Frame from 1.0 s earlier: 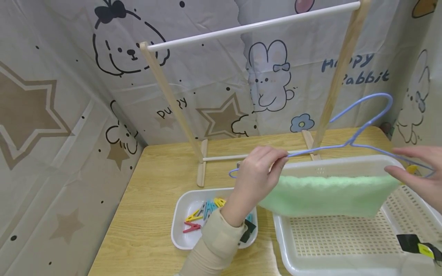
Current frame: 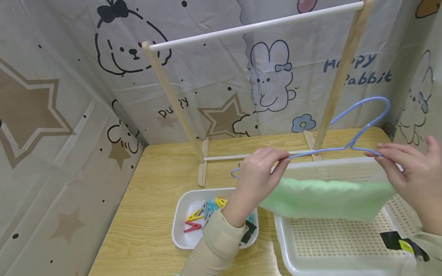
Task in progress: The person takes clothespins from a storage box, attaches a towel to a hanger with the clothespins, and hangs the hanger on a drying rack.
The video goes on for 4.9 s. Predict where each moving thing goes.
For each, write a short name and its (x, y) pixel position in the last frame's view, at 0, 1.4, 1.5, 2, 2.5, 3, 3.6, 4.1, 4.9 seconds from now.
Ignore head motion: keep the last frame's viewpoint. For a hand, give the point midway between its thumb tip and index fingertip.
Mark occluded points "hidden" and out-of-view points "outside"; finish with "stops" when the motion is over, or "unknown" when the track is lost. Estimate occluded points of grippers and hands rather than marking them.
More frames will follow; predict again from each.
blue wire hanger: (349, 147) (358, 142) (359, 141) (356, 135) (354, 128) (351, 125) (341, 115) (336, 113) (329, 106)
light green towel: (327, 199) (327, 195) (328, 196) (331, 193) (332, 190) (331, 187) (330, 180) (327, 178) (323, 172)
gray clothespin: hidden (251, 169) (251, 167) (250, 160) (250, 155) (249, 152) (246, 148) (244, 147) (241, 143)
left hand: (282, 158) (245, 156) (241, 157) (227, 168) (220, 180) (214, 188) (211, 193) (209, 197) (206, 202)
right hand: (368, 154) (377, 148) (378, 148) (378, 144) (377, 139) (373, 133) (367, 123) (363, 119) (358, 112)

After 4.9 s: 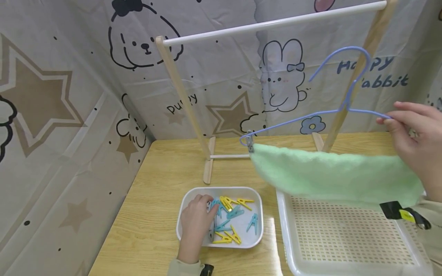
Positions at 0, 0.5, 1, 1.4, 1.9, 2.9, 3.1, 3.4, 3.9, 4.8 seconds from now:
blue wire hanger: (344, 108) (338, 104) (336, 98) (333, 95) (333, 94) (331, 90) (330, 89) (329, 87) (324, 84) (323, 85)
light green towel: (335, 176) (331, 171) (330, 166) (328, 164) (327, 164) (324, 160) (323, 160) (322, 159) (317, 156) (315, 156)
gray clothespin: (250, 143) (246, 139) (245, 134) (243, 132) (242, 131) (239, 128) (238, 126) (237, 126) (234, 124) (233, 123)
left hand: (212, 200) (210, 202) (209, 204) (208, 204) (205, 205) (199, 210) (198, 211) (197, 212) (193, 214) (184, 220)
right hand: (375, 115) (370, 111) (368, 108) (363, 104) (361, 103) (360, 98) (358, 97) (357, 96) (351, 95) (350, 94)

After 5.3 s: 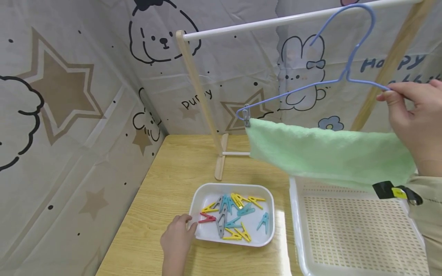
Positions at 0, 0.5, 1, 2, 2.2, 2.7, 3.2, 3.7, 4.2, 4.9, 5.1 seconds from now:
blue wire hanger: (345, 79) (342, 78) (341, 76) (341, 71) (339, 69) (338, 63) (337, 62) (334, 61) (334, 57) (333, 48) (334, 49)
light green towel: (332, 153) (330, 153) (329, 152) (330, 148) (329, 147) (329, 141) (328, 140) (327, 139) (328, 136) (325, 129) (325, 129)
gray clothespin: (247, 117) (245, 117) (246, 116) (247, 111) (246, 110) (246, 105) (248, 104) (248, 104) (249, 100) (254, 84) (256, 82)
left hand: (191, 218) (188, 221) (184, 223) (183, 222) (183, 223) (183, 224) (185, 228) stops
right hand: (375, 90) (372, 87) (371, 87) (370, 82) (369, 80) (369, 75) (366, 75) (364, 74) (364, 69) (361, 64) (360, 66)

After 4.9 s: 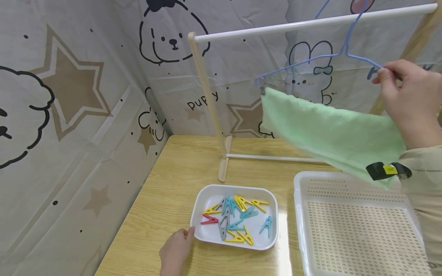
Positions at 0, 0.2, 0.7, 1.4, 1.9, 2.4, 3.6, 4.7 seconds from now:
blue wire hanger: (344, 54) (344, 54) (342, 53) (339, 60) (335, 68) (333, 69) (325, 68) (323, 69)
light green towel: (333, 133) (333, 133) (330, 133) (331, 136) (329, 140) (326, 140) (311, 131) (306, 128)
gray clothespin: (263, 87) (265, 85) (267, 83) (272, 85) (273, 91) (268, 92) (258, 81) (258, 79)
yellow clothespin: hidden (437, 113) (429, 114) (421, 118) (416, 123) (411, 123) hidden hidden
right hand: (372, 71) (370, 72) (366, 74) (361, 80) (356, 87) (353, 87) (339, 88) (338, 89)

